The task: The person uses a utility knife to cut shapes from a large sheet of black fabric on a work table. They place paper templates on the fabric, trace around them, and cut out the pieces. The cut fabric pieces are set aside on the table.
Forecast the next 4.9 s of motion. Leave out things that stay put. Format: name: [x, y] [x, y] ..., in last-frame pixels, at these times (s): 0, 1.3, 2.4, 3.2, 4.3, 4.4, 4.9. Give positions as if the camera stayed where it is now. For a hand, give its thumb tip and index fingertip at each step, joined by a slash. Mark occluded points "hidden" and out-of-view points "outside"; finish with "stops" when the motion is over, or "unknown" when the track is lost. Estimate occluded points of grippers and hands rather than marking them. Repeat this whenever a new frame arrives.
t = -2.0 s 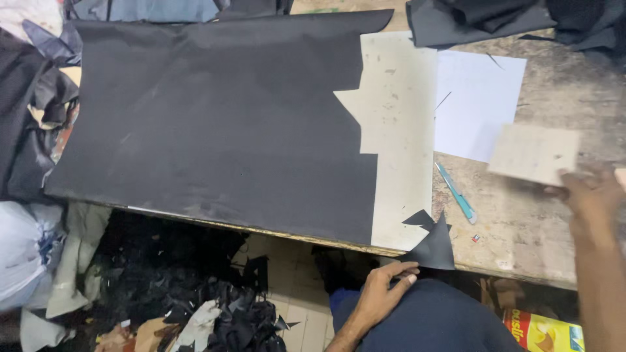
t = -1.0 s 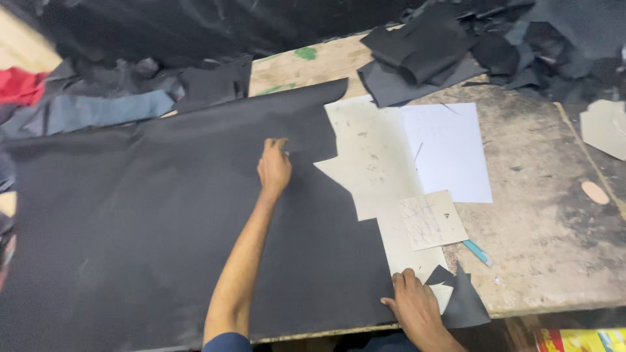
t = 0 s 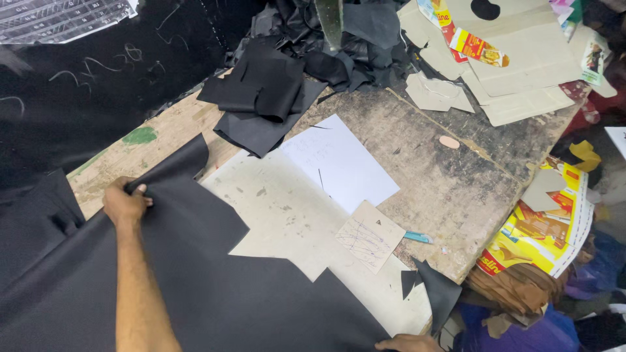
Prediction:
square cardboard template with one pink printed side: [370, 236] [370, 236] [366, 232] [362, 303] [355, 300] stops
large black fabric sheet: [156, 288] outside outside outside stops
left hand: [146, 183]/[140, 180] [274, 308]/[234, 299] outside [383, 349]/[346, 305] [377, 338]/[339, 297] [377, 338]/[327, 302] outside/[353, 346]
right hand: [391, 351]/[378, 346] [388, 300]/[371, 290] [379, 233]/[348, 206] [358, 283]/[344, 271] [397, 282]/[382, 282] stops

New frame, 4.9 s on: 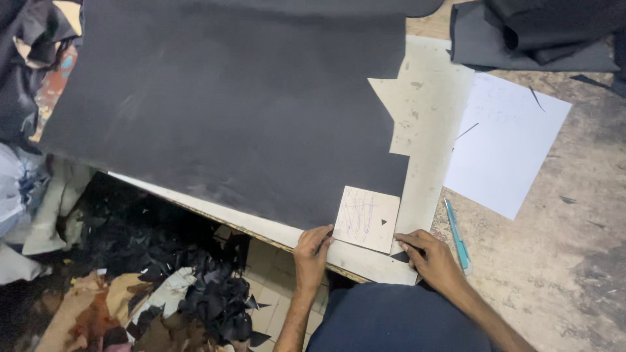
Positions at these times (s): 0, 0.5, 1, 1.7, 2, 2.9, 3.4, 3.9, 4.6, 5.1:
left hand: [329, 239]/[330, 226] [352, 251]/[338, 228] [350, 237]/[353, 245] [336, 242]/[334, 229] [336, 240]/[334, 228] [364, 250]/[351, 244] [376, 244]/[374, 212] [380, 243]/[361, 215] [364, 247]/[360, 214] [368, 243]/[373, 201]
right hand: [405, 250]/[396, 239] [389, 262]/[384, 237] [388, 227]/[394, 195] [388, 234]/[388, 209] [398, 255]/[397, 241] [396, 275]/[391, 253] [395, 275]/[390, 254] [394, 274]/[391, 251] [445, 252]/[448, 233] [449, 254]/[453, 235]

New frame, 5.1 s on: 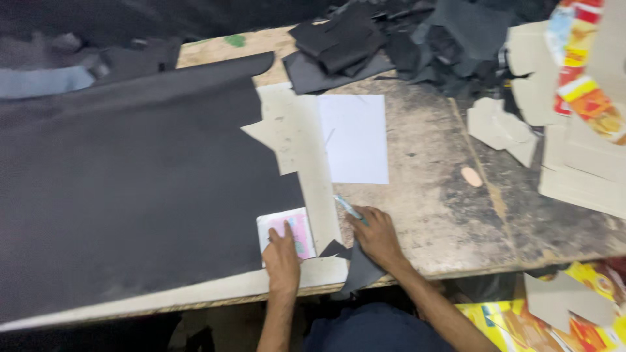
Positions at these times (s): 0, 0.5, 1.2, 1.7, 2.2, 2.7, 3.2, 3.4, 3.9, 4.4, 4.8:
teal utility knife: [352, 211] [351, 216] [284, 210] [282, 207] [339, 203] [292, 266] [259, 235] [262, 236] [288, 284] [318, 238] [317, 232]
left hand: [295, 257]/[281, 219] [304, 248]/[281, 221] [307, 249]/[277, 223] [309, 253]/[271, 223] [307, 253]/[267, 223] [275, 207]/[275, 210] [288, 206]/[298, 205] [291, 212]/[293, 209] [285, 212]/[291, 209] [247, 261]/[247, 247] [251, 262]/[250, 250]
right hand: [355, 230]/[349, 214] [358, 226]/[356, 211] [282, 216]/[270, 211] [274, 218]/[264, 211] [344, 208]/[328, 200] [291, 269]/[287, 254] [254, 239]/[255, 226] [257, 238]/[259, 227] [286, 291]/[289, 278] [309, 246]/[316, 232] [307, 241]/[313, 232]

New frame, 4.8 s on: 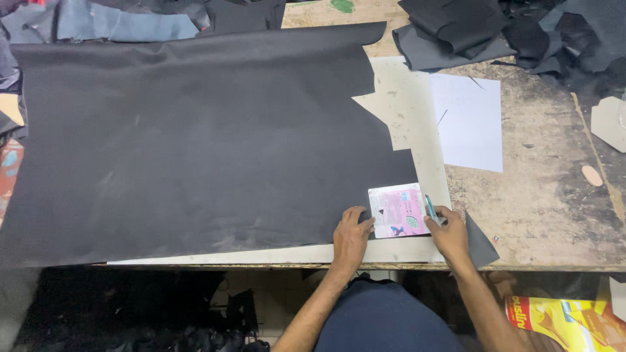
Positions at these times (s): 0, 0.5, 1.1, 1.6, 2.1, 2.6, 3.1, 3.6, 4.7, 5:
square cardboard template with one pink printed side: [399, 210] [359, 210] [346, 215] [347, 215] [346, 216] [346, 216] [345, 217] [349, 218] [352, 220] [344, 217]
teal utility knife: [432, 210] [405, 208] [419, 205] [465, 208] [394, 198] [348, 187] [385, 188] [356, 239] [328, 271] [380, 242]
square black fabric piece: hidden [394, 211] [396, 211] [432, 209] [438, 210] stops
left hand: [371, 230]/[372, 218] [320, 202]/[314, 186] [339, 247]/[343, 202] [342, 247]/[346, 205] [340, 241]/[345, 205] [353, 236]/[349, 217] [348, 234]/[362, 202] [349, 198]/[353, 197] [347, 193]/[357, 196] [339, 243]/[343, 189]
right hand: [425, 218]/[427, 209] [394, 213]/[398, 207] [411, 211]/[423, 210] [460, 215]/[474, 200] [398, 205]/[392, 192] [336, 192]/[327, 187] [373, 196]/[361, 185] [357, 244]/[354, 231] [327, 277]/[328, 262] [379, 247]/[384, 236]

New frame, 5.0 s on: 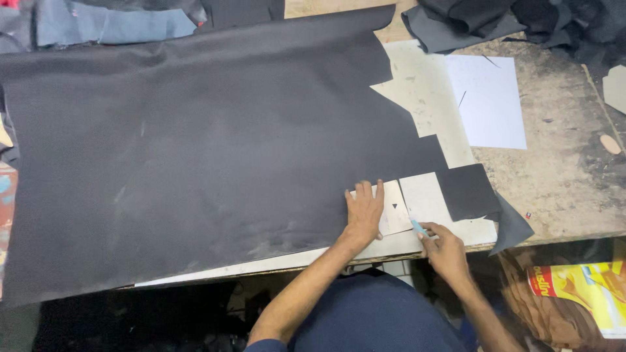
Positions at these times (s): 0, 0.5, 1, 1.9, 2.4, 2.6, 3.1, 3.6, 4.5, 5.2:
square cardboard template with one pink printed side: [379, 208] [328, 197] [327, 216] [327, 219] [324, 219] [324, 219] [325, 220] [329, 219] stops
teal utility knife: [420, 230] [399, 204] [467, 187] [375, 246] [368, 251] [364, 252] [373, 258] [366, 283] [328, 200] [360, 192]
square black fabric piece: hidden [365, 210] [434, 193] [425, 196] stops
left hand: [379, 236]/[378, 180] [317, 215]/[335, 197] [324, 249]/[325, 214] [310, 244]/[306, 206] [114, 222]/[98, 206] [88, 219]/[69, 204] [318, 254]/[319, 212] [324, 250]/[323, 214] [333, 239]/[335, 216] [326, 243]/[339, 217]
right hand: [420, 235]/[422, 224] [392, 212]/[401, 207] [459, 198]/[475, 171] [369, 249]/[371, 236] [360, 250]/[365, 235] [358, 252]/[361, 234] [364, 258]/[372, 243] [357, 285]/[366, 269] [316, 202]/[306, 196] [346, 197]/[334, 187]

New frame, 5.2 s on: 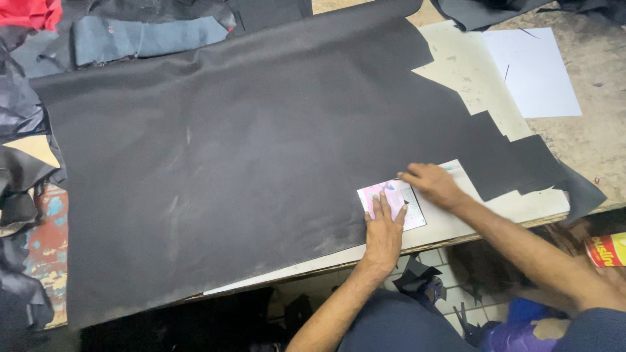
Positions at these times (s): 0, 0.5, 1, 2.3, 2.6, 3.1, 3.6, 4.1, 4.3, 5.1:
square cardboard template with one pink printed side: [391, 207] [393, 206] [393, 205] [392, 206] [335, 147] [336, 148] [333, 150] stops
teal utility knife: [426, 173] [388, 241] [366, 204] [426, 203] [415, 199] [426, 188] [517, 159] [546, 107] outside [561, 103]
square black fabric piece: [488, 171] [488, 171] [488, 171] [488, 171] [488, 171] [488, 171] [488, 171] [527, 131] outside outside
square black fabric piece: hidden hidden hidden hidden [389, 208] [398, 207] [480, 168] [497, 124] outside outside
left hand: [393, 230]/[403, 203] [373, 194]/[392, 186] [370, 193]/[392, 191] [382, 205]/[377, 182] [328, 144]/[319, 138] stops
right hand: [411, 181]/[397, 172] [393, 250]/[385, 236] [361, 207]/[360, 193] [419, 205]/[427, 202] [402, 210]/[415, 208] [419, 197]/[421, 192] [504, 168]/[526, 149] [539, 111]/[530, 99] outside [555, 105]/[550, 96]

